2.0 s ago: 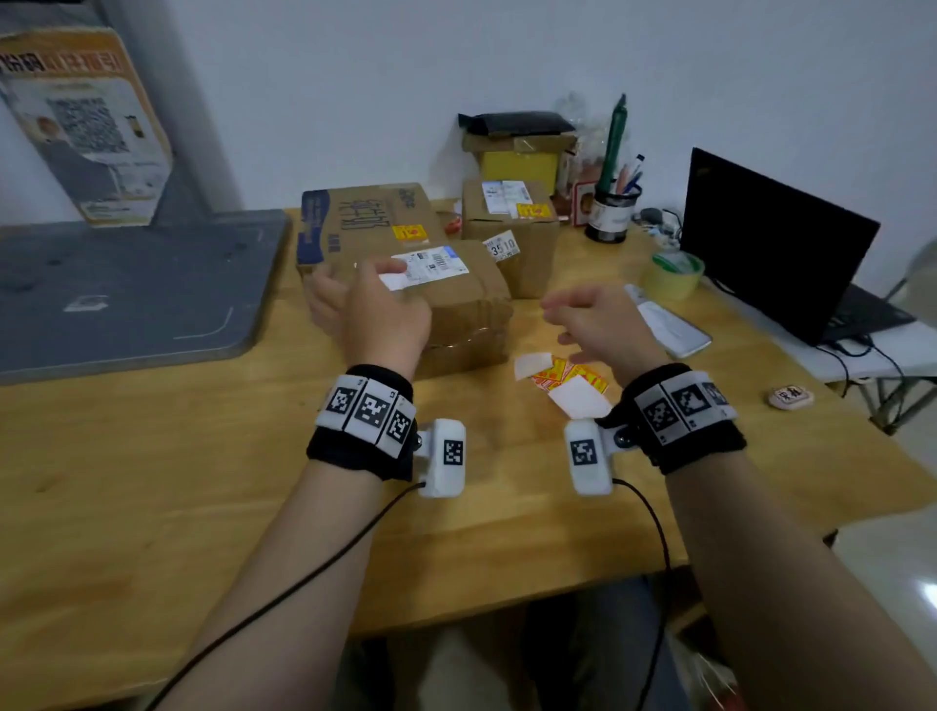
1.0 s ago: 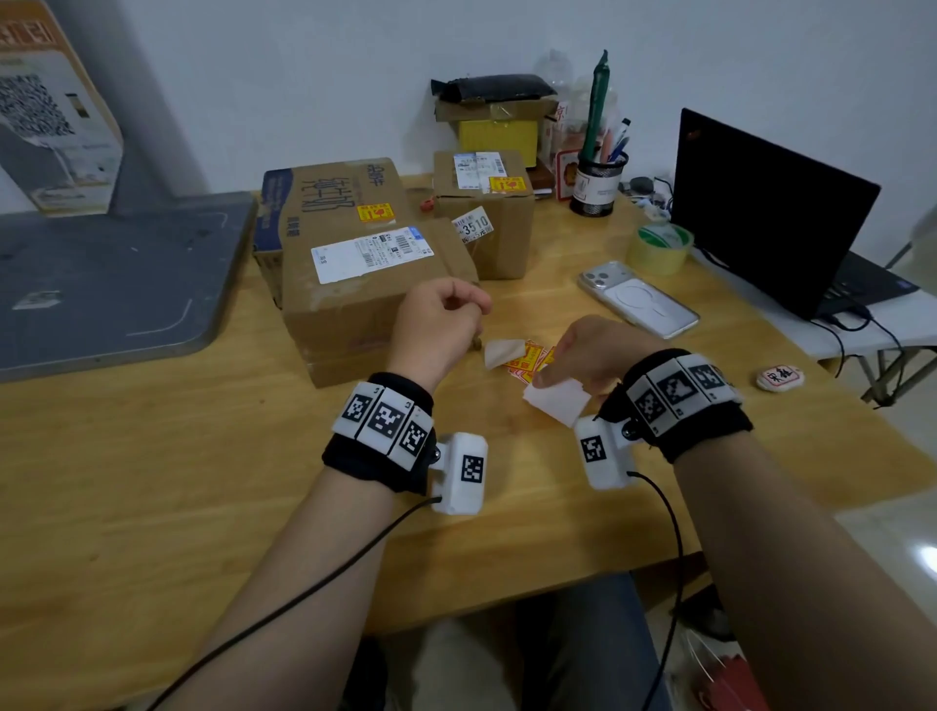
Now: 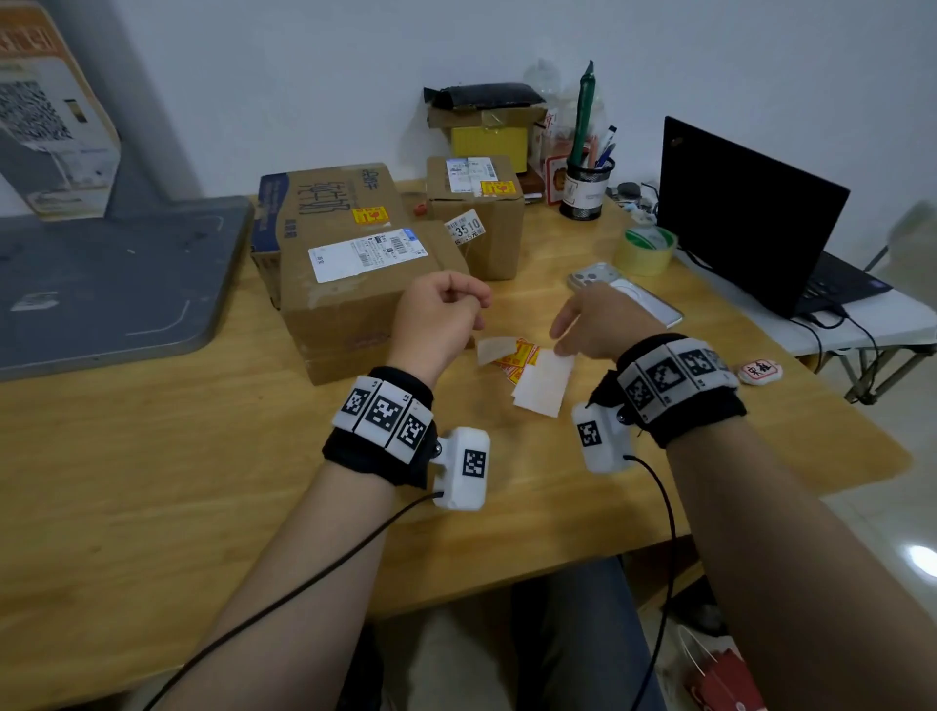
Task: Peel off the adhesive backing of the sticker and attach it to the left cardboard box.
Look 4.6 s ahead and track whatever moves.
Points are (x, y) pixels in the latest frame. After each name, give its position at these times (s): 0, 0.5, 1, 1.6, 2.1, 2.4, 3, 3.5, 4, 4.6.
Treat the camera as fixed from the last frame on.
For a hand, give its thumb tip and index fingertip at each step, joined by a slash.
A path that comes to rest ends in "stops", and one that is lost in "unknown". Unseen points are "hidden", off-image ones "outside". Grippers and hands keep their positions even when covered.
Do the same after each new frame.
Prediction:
yellow and red fragile sticker: (548, 380) (469, 239) (387, 208) (396, 196) (407, 184) (402, 175) (399, 165) (403, 160) stops
left hand: (467, 305)/(493, 298) (424, 209)/(431, 222) (392, 196)/(385, 181) (387, 183)/(377, 171) (398, 185)/(413, 170) (391, 166)/(404, 159) (390, 159)/(403, 152) (393, 158)/(407, 152) (395, 158)/(409, 151) (401, 164)/(413, 155)
right hand: (558, 351)/(554, 344) (488, 229)/(480, 198) (431, 184)/(424, 167) (413, 184)/(414, 185) (421, 173)/(421, 176) (417, 172)/(414, 172) (412, 165)/(411, 161) (418, 157)/(412, 158) (419, 154)/(414, 164) (422, 165)/(419, 176)

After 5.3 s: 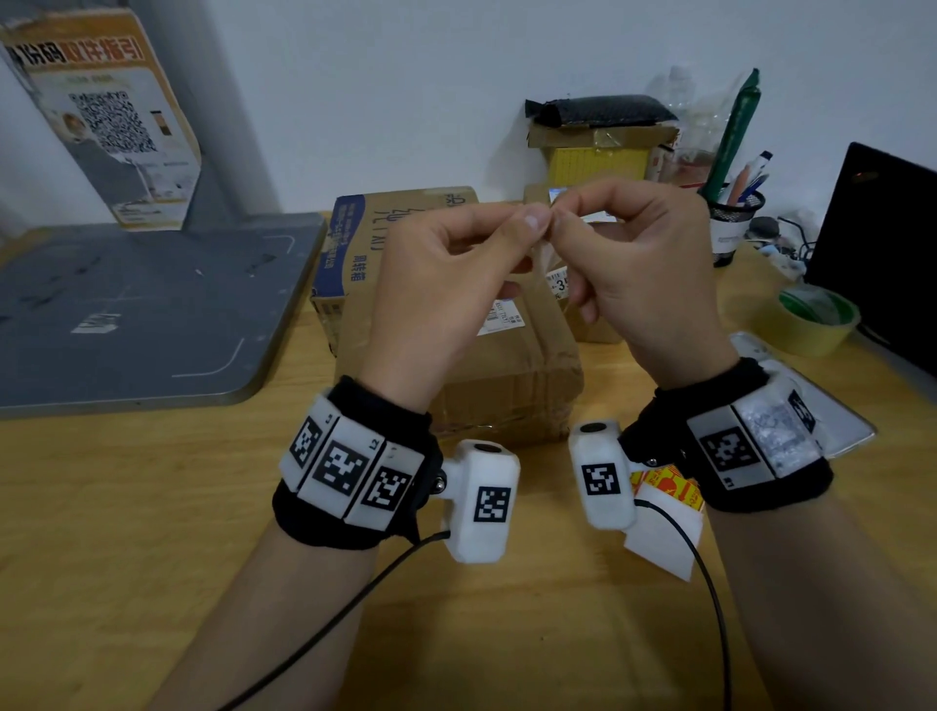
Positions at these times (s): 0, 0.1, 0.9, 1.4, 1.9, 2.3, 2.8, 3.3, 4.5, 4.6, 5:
yellow and red fragile sticker: (543, 249) (539, 252) (476, 218) (473, 254) (501, 254) (499, 263) (481, 322) (472, 360) (477, 362) (478, 363) (478, 371)
white sticker backing paper: hidden hidden (537, 252) (617, 388) (617, 388) (617, 388) (617, 388) (617, 388) hidden hidden hidden
left hand: (529, 213)/(538, 212) (523, 216)/(536, 216) (427, 211)/(444, 212) (448, 235)/(492, 241) (443, 207)/(489, 232) (481, 238)/(494, 256) (481, 293)/(482, 304) (477, 313)/(464, 337) (481, 337)/(459, 344) (483, 340)/(457, 343) (487, 344)/(446, 328)
right hand: (553, 209)/(552, 228) (550, 211)/(549, 229) (574, 265)/(572, 282) (595, 264)/(591, 262) (520, 262)/(523, 262) (532, 248)/(527, 267) (511, 293)/(514, 306) (506, 321)/(510, 341) (498, 342)/(516, 358) (497, 342)/(526, 356) (509, 347)/(539, 344)

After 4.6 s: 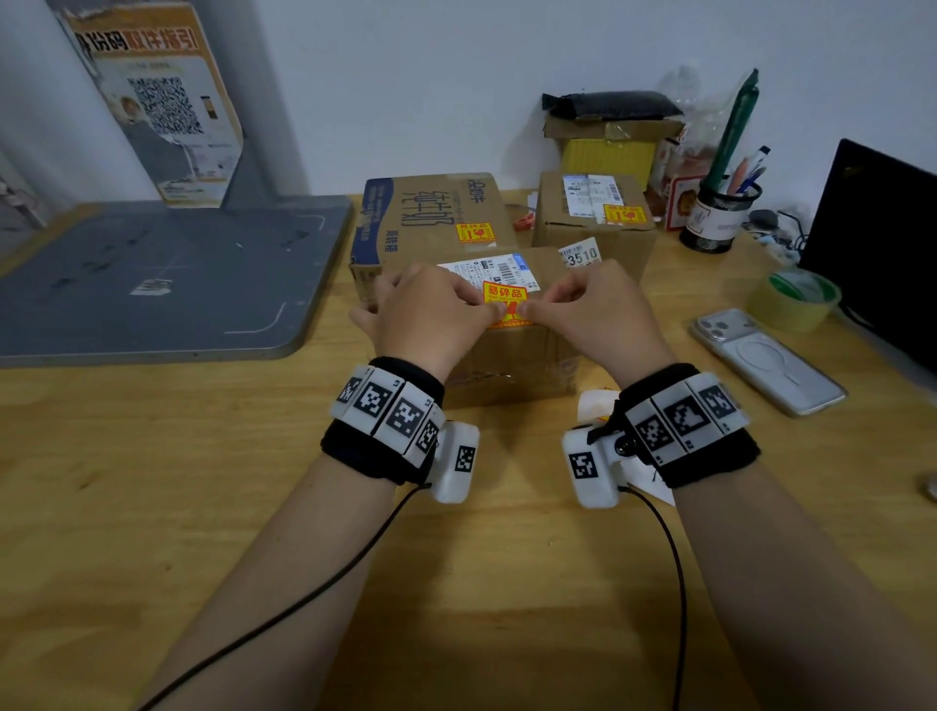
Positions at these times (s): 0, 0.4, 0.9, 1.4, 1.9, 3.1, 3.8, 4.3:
yellow and red fragile sticker: (507, 303) (507, 309) (485, 330) stops
taped cardboard box with white shipping label: (490, 336) (491, 335) (475, 340) (474, 344) (474, 343) (479, 339) (478, 334) (480, 315)
left hand: (505, 299)/(482, 302) (508, 301)/(472, 290) (454, 304)/(468, 303) (451, 309)/(460, 296) (453, 309)/(458, 298) (451, 310)/(460, 297) (427, 321)/(427, 311) (419, 323)/(432, 315)
right hand: (517, 302)/(540, 315) (526, 306)/(553, 305) (537, 283)/(530, 296) (483, 304)/(466, 309) (483, 310)/(476, 313) (528, 296)/(530, 330) (548, 331)/(523, 339) (549, 321)/(520, 311)

